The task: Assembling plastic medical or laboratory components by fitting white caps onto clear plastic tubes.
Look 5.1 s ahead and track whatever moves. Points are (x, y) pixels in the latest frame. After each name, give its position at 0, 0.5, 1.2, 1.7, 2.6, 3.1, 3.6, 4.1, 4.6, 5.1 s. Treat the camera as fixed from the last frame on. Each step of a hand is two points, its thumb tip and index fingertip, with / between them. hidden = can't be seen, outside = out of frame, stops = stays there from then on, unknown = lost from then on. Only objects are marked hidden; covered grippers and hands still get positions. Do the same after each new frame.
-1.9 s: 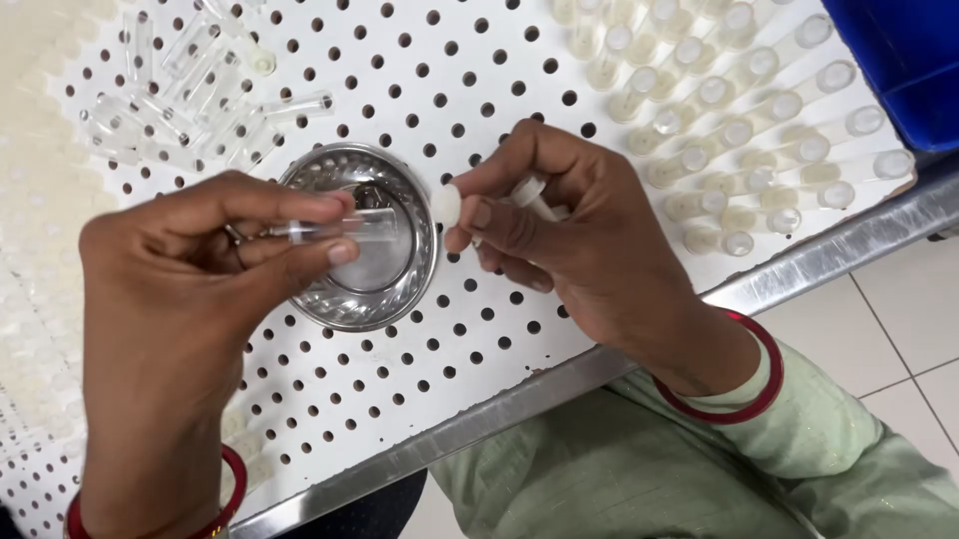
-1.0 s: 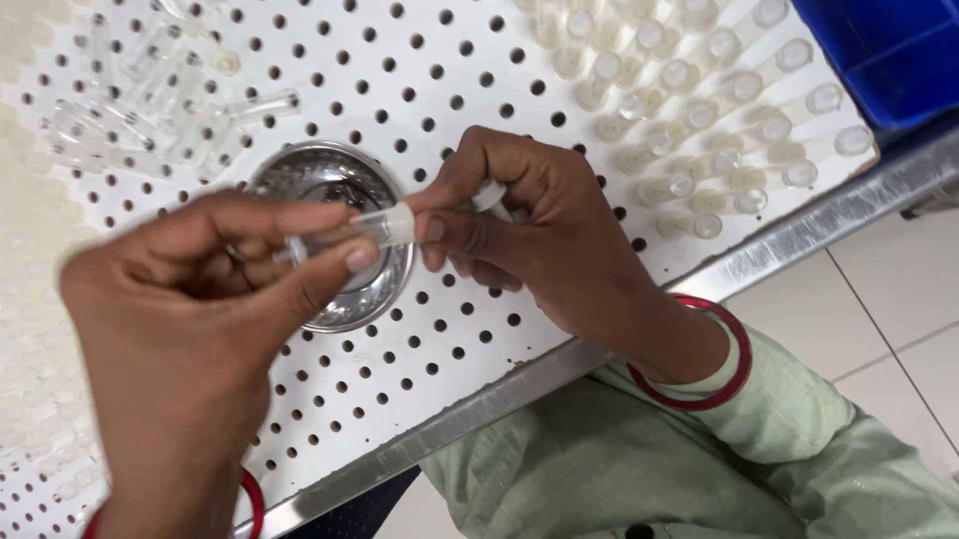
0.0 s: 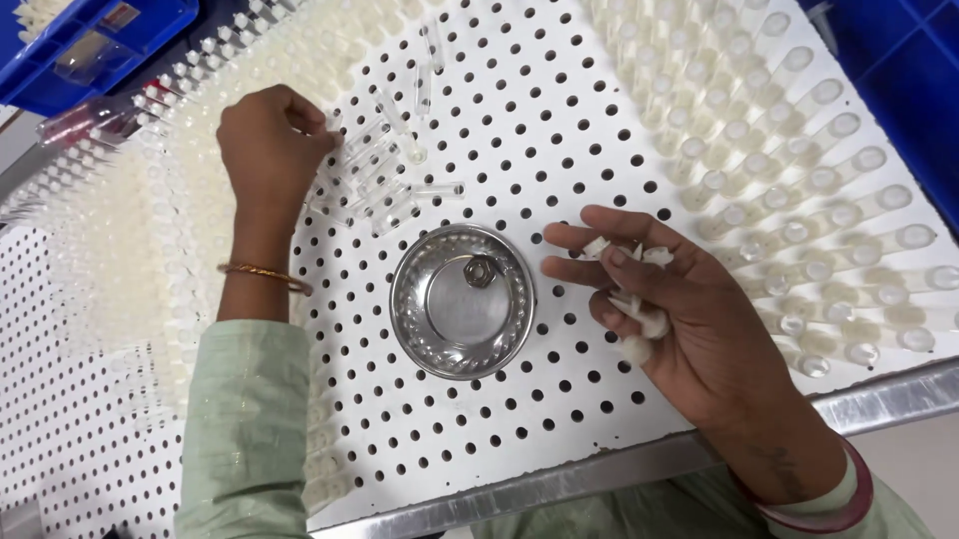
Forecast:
clear plastic tube: (333, 132) (423, 265) (482, 314) hidden hidden hidden hidden hidden hidden hidden
clear plastic tube: hidden hidden hidden hidden hidden (393, 203) (441, 276) (486, 290) (329, 117) hidden
white stemmed cap: (596, 247) (591, 227) (550, 330) hidden hidden hidden hidden hidden hidden hidden
white stemmed cap: hidden hidden hidden hidden hidden (605, 234) (582, 273) (542, 300) hidden hidden
small bunch of white caps: (637, 296) (650, 266) (656, 353) (649, 278) (619, 248) (631, 247) (628, 300) (642, 306) (623, 289) (606, 273)
left hand: (328, 141)/(311, 132) (433, 268)/(436, 249) (482, 318)/(478, 293) (339, 152)/(311, 118) (433, 27)/(414, 22) (416, 199)/(410, 185) (445, 277)/(448, 250) (464, 276)/(471, 263) (387, 199)/(365, 179) (366, 17)/outside
right hand: (619, 257)/(591, 221) (629, 243)/(590, 206) (581, 336)/(569, 322) (605, 269)/(608, 222) (600, 248)/(565, 216) (608, 250)/(576, 198) (617, 245)/(614, 265) (567, 305)/(559, 283) (610, 282)/(587, 217) (588, 249)/(586, 225)

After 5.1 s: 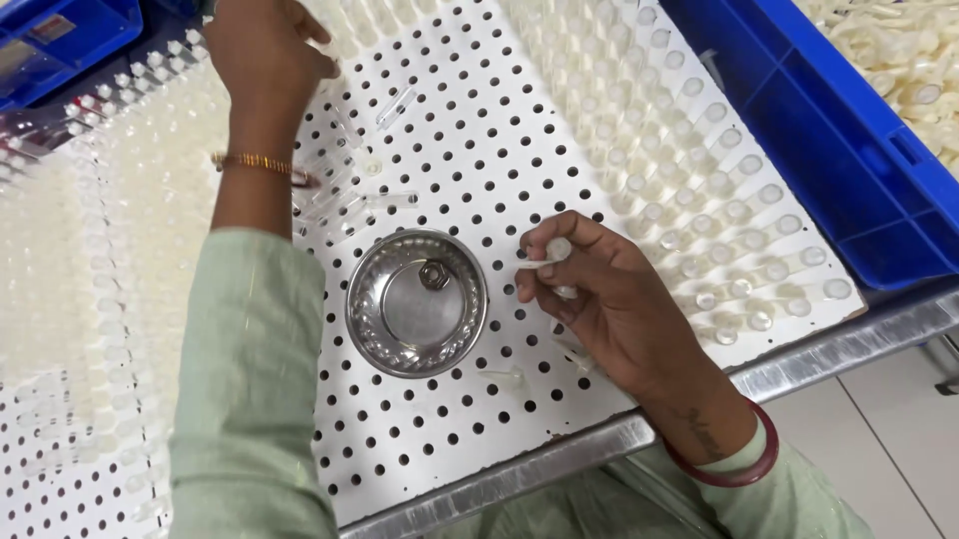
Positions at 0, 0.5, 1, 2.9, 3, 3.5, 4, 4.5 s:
clear plastic tube: hidden (389, 143) (409, 285) hidden hidden hidden hidden hidden
clear plastic tube: hidden hidden hidden hidden hidden (336, 195) (391, 276) (423, 323)
white stemmed cap: (554, 252) (564, 218) (530, 239) hidden hidden hidden hidden hidden
white stemmed cap: hidden hidden hidden hidden hidden (553, 287) (537, 311) (497, 342)
small bunch of white caps: (565, 287) hidden hidden hidden hidden (566, 345) (570, 360) (575, 340)
left hand: (331, 61)/(314, 45) (403, 155)/(395, 130) (418, 300)/(420, 271) unknown
right hand: (548, 266)/(545, 245) (574, 235)/(549, 199) (547, 262)/(536, 241) (514, 373)/(498, 339) (521, 367)/(502, 329) (576, 283)/(541, 280) (565, 306)/(531, 282) (523, 346)/(523, 338)

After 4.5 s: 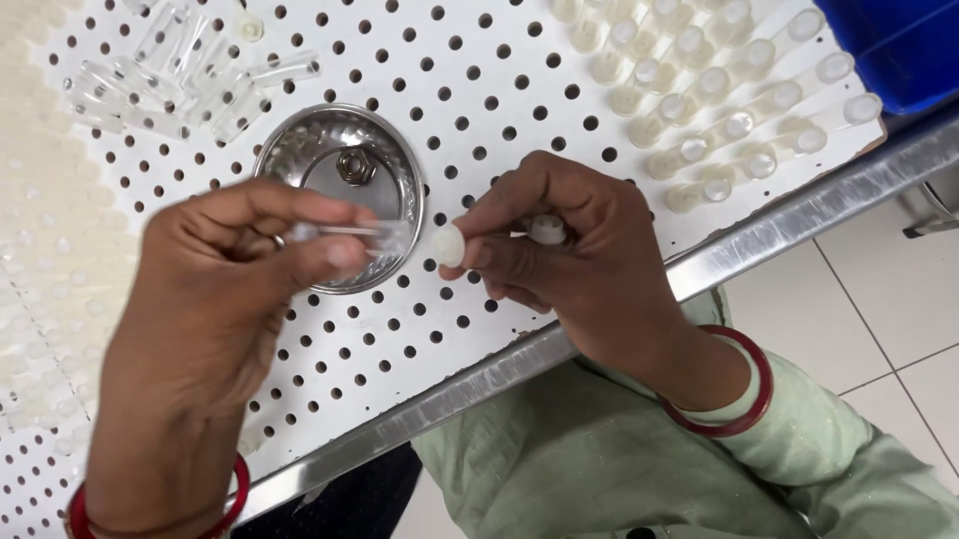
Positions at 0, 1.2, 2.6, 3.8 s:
white stemmed cap: hidden (508, 151) (433, 254) hidden
small bunch of white caps: (545, 229) (544, 217) (561, 247) hidden
right hand: (480, 247)/(480, 236) (510, 159)/(492, 150) (456, 244)/(471, 243) (481, 208)/(443, 133)

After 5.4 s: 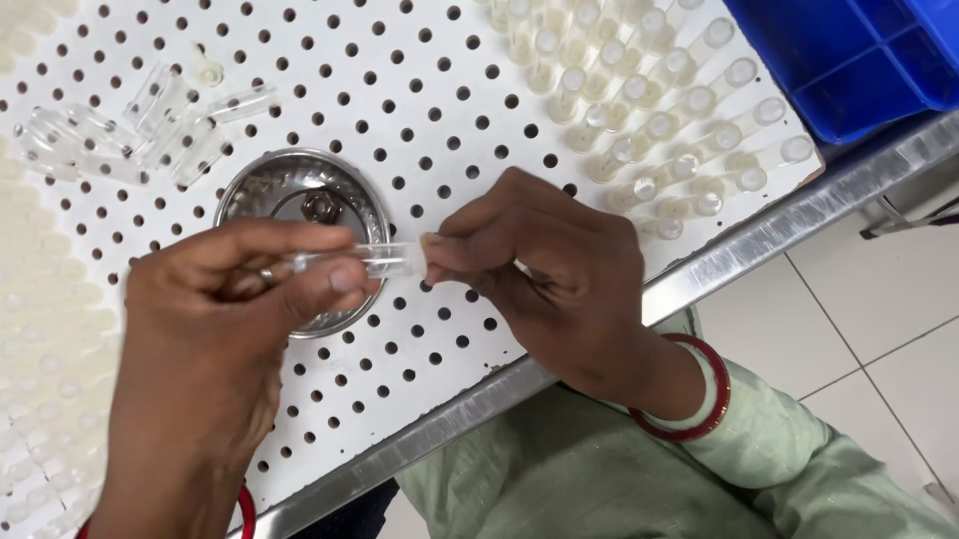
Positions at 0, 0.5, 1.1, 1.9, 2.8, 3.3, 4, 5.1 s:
clear plastic tube: hidden hidden hidden (252, 279) (352, 307) hidden hidden hidden
white stemmed cap: hidden hidden hidden (438, 247) (406, 289) hidden hidden hidden
right hand: (438, 261)/(443, 259) (487, 264)/(453, 258) (409, 287)/(418, 266) (404, 260)/(438, 248) (436, 292)/(428, 287) (417, 258)/(403, 124) (342, 137)/(290, 23) (176, 63)/(167, 40)

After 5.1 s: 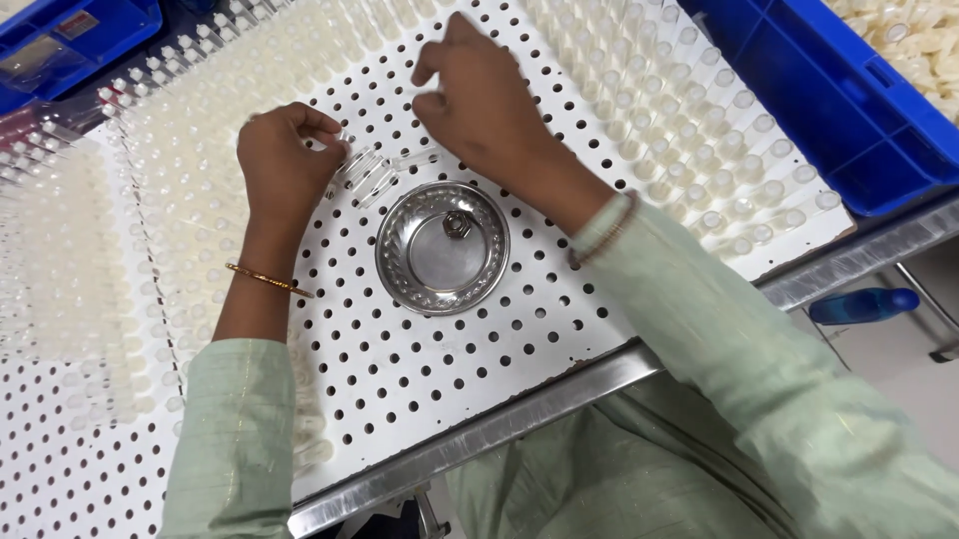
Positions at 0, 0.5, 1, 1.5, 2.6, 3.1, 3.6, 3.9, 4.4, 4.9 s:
clear plastic tube: (336, 145) (336, 159) (438, 237) (490, 294) hidden hidden hidden hidden hidden hidden
white stemmed cap: hidden hidden (608, 263) (582, 294) hidden hidden hidden hidden hidden hidden
left hand: (341, 145)/(332, 132) (350, 165)/(351, 141) (443, 254)/(450, 219) (480, 289)/(486, 272) outside outside (335, 92)/(326, 65) (305, 106)/(298, 86) (293, 143)/(300, 132) (286, 130)/(283, 115)
right hand: (427, 100)/(429, 85) (566, 293)/(590, 287) (586, 282)/(585, 267) (585, 305)/(597, 302) (890, 72)/outside outside unknown

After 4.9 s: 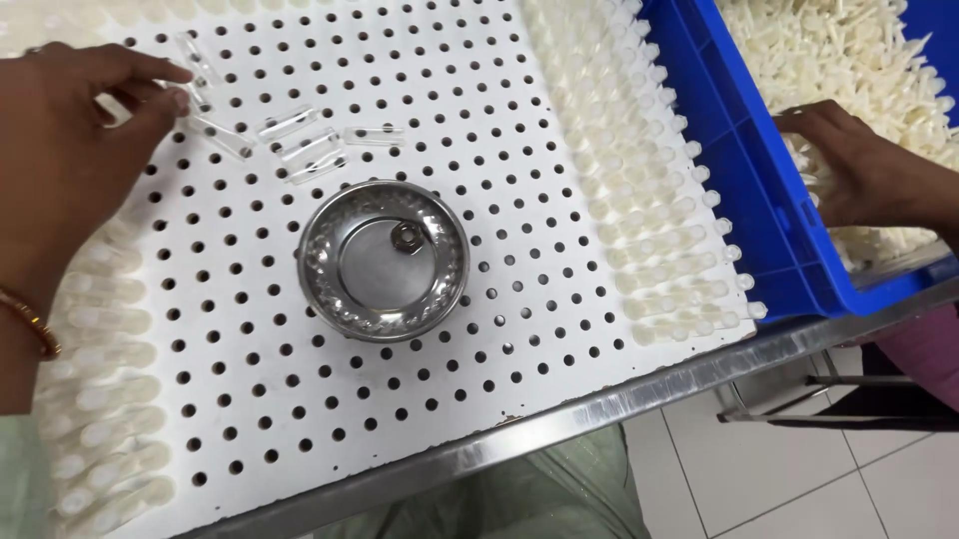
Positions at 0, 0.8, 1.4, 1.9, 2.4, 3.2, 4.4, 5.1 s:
clear plastic tube: hidden hidden hidden hidden hidden (378, 132) (487, 282) hidden
large handful of white caps: hidden (828, 138) (949, 52) (559, 25) (472, 104) (467, 135) stops
left hand: (180, 96)/(180, 75) (168, 107)/(157, 43) (179, 95)/(168, 40) (192, 85)/(187, 37) (183, 100)/(172, 44) (380, 150)/(378, 126) (486, 295)/(484, 271) unknown
right hand: (792, 236)/(771, 124) (810, 162)/(832, 120) (884, 113)/(892, 75) (579, 45)/(579, 7) (497, 147)/(483, 77) (553, 122)/(525, 92) (574, 293)/(574, 279) (545, 277)/(565, 254)

